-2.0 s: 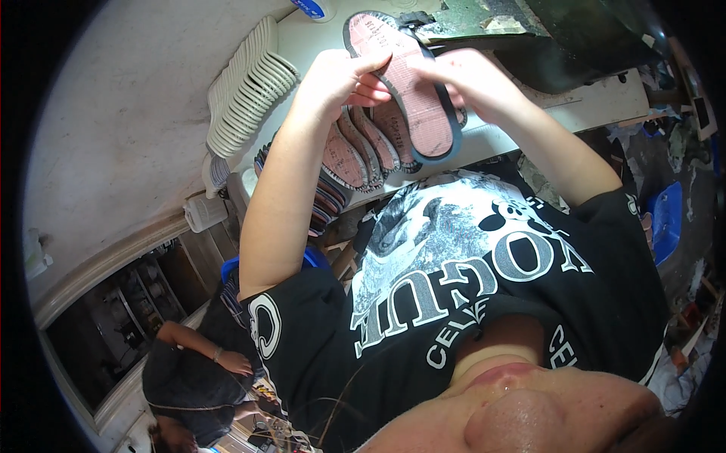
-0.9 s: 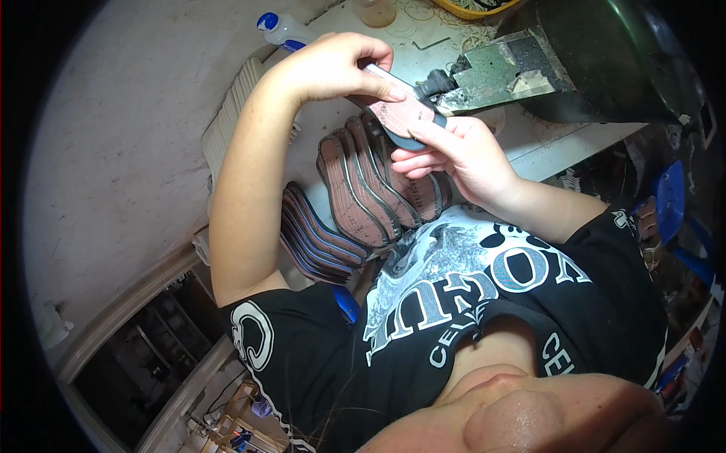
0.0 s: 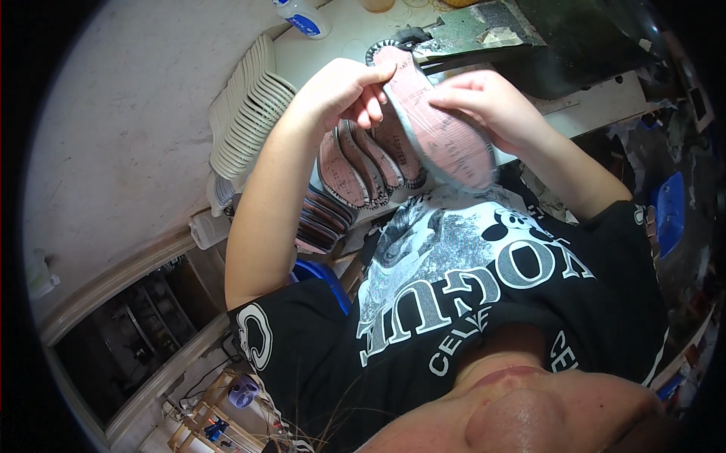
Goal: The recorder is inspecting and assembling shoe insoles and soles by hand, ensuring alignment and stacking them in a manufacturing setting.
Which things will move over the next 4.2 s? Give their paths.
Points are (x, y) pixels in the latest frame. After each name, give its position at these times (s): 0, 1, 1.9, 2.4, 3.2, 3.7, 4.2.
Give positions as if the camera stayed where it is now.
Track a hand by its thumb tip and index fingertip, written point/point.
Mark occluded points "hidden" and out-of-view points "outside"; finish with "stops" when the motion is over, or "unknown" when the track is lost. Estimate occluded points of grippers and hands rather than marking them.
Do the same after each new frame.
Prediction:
pink insole with dark edging: (432, 119) (383, 126) stops
pink insole with dark edging: hidden (254, 221) (268, 222) (314, 121) (409, 94) (413, 100) (411, 80)
left hand: (395, 67)/(383, 98) (265, 219)/(248, 233) (274, 234)/(259, 244) (328, 182)/(313, 162) (428, 80)/(398, 58) (394, 46)/(365, 50) (385, 26)/(355, 39)
right hand: (437, 100)/(429, 106) (398, 171)/(386, 131) (404, 191)/(395, 177) (350, 182)/(324, 138) (432, 126)/(445, 138) (439, 116)/(418, 112) (439, 116)/(429, 126)

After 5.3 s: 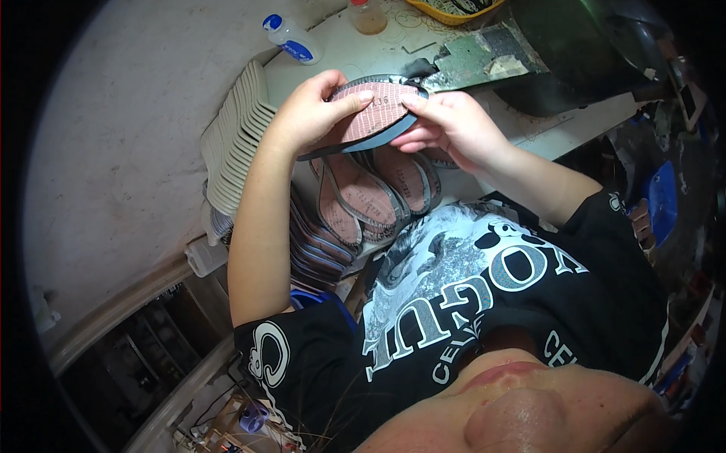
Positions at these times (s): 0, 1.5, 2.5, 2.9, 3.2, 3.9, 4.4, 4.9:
pink insole with dark edging: (363, 116) (388, 98) (369, 162) (432, 143) (420, 126) (337, 171) (359, 173) (368, 165)
left hand: (369, 99)/(352, 100) (353, 63)/(311, 65) (384, 106)/(365, 124) (397, 98)/(377, 133) (382, 80)/(364, 115) (355, 178)/(336, 159) (377, 187)/(339, 155) (333, 140)/(330, 128)
right hand: (411, 98)/(397, 120) (414, 132)/(401, 153) (414, 90)/(401, 109) (450, 146)/(439, 155) (456, 133)/(445, 147) (376, 193)/(370, 168) (386, 183)/(383, 171) (452, 156)/(442, 133)

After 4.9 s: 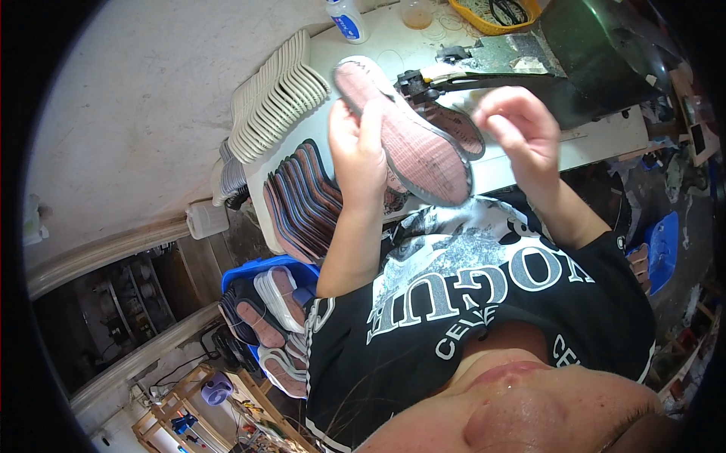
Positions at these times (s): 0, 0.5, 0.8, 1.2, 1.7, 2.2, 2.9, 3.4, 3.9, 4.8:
pink insole with dark edging: (403, 134) (430, 108) (431, 109) (436, 126) (395, 115) (362, 115) stops
pink insole with dark edging: hidden hidden hidden hidden hidden (285, 228) (440, 127) (421, 107) (434, 107) (414, 91)
left hand: (377, 103)/(375, 94) (440, 108)/(424, 101) (434, 106)/(420, 98) (409, 82)/(391, 84) (334, 66)/(339, 74) (284, 222)/(271, 238) (433, 106)/(436, 98) (444, 105)/(414, 91) (423, 66)/(400, 69) (414, 94)/(417, 64)
right hand: (483, 134)/(477, 113) (452, 111)/(454, 105) (454, 110)/(462, 107) (466, 157)/(447, 156) (426, 119)/(410, 116) (417, 169)/(407, 148) (475, 153)/(437, 138) (442, 143)/(443, 153) (466, 143)/(453, 142) (432, 105)/(416, 124)

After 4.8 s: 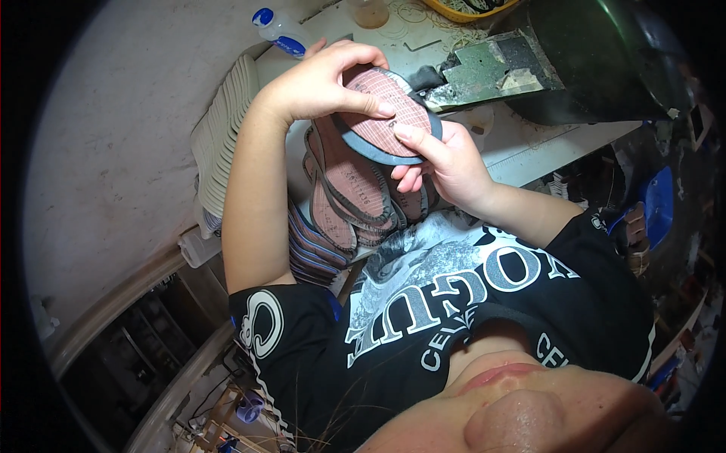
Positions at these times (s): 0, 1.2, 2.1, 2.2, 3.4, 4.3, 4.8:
pink insole with dark edging: (383, 116) (384, 146) (391, 112) (392, 108) (363, 152) (411, 131) (396, 157)
left hand: (383, 118)/(382, 77) (380, 92)/(374, 118) (363, 67)/(344, 96) (361, 65)/(343, 95) (393, 110)/(369, 115) (376, 70)/(358, 103) (379, 123)/(381, 119)
right hand: (405, 133)/(390, 152) (395, 132)/(391, 136) (423, 155)/(410, 167) (422, 150)/(409, 162) (425, 101)/(410, 126) (443, 131)/(425, 143) (425, 155)/(425, 146)

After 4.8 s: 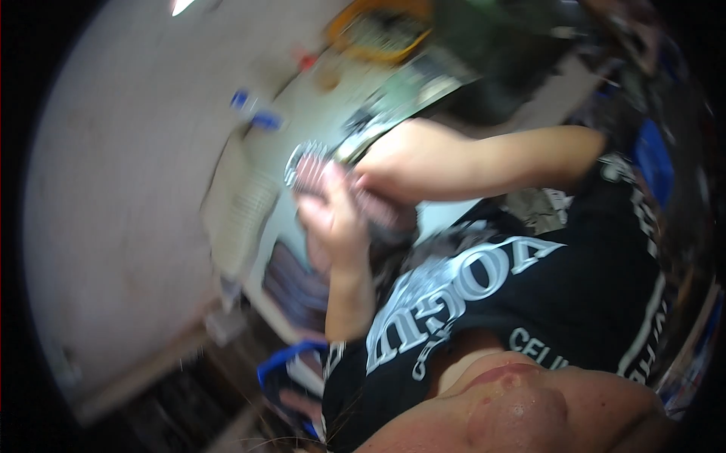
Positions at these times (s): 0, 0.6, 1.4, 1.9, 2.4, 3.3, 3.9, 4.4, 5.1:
pink insole with dark edging: (352, 193) (360, 188) (352, 189) (365, 170) (335, 190) (342, 229) (282, 228) (291, 246) (291, 246)
pink insole with dark edging: hidden hidden hidden hidden hidden (267, 332) (267, 332) (278, 319) (282, 265)
left hand: (330, 168)/(332, 165) (313, 169)/(305, 157) (322, 155)/(303, 146) (316, 125)/(308, 132) (286, 140)/(263, 124) (306, 235)/(277, 221) (311, 250)/(299, 241) (265, 304)/(259, 313) (312, 245)/(290, 234)
right hand: (375, 185)/(374, 178) (356, 177)/(366, 165) (372, 177)/(378, 171) (390, 175)/(379, 178) (375, 211)/(363, 219) (377, 236)/(367, 225) (327, 244)/(290, 201) (342, 256)/(316, 242) (341, 268)/(319, 244)

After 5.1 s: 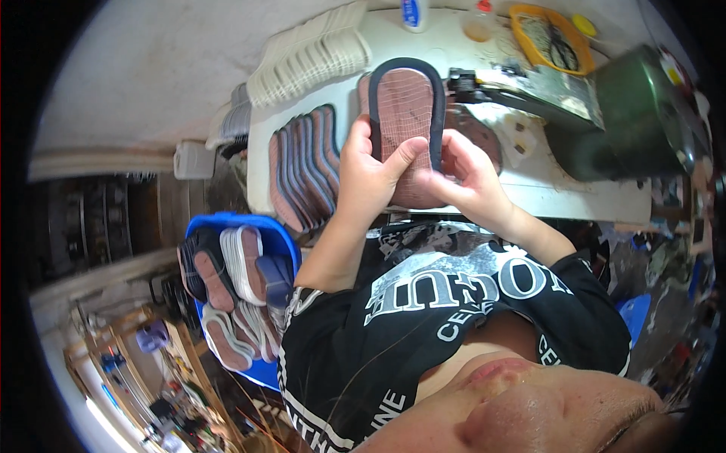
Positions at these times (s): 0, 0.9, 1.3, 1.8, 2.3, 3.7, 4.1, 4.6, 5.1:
pink insole with dark edging: (408, 131) (481, 102) (499, 99) (482, 82) (475, 110) (477, 89) (499, 93) (496, 83) (489, 69)
left hand: (425, 142)/(398, 118) (471, 83)/(457, 67) (481, 65)/(461, 62) (457, 64)/(452, 62) (467, 115)/(452, 88) (470, 70)/(451, 58) (485, 59)/(467, 57) (477, 43)/(454, 51) (480, 76)/(475, 61)
right hand: (424, 183)/(419, 148) (478, 163)/(461, 161) (497, 145)/(477, 143) (487, 153)/(473, 144) (489, 137)/(486, 145) (482, 148)/(467, 148) (500, 137)/(484, 130) (496, 137)/(476, 143) (496, 96)/(470, 106)

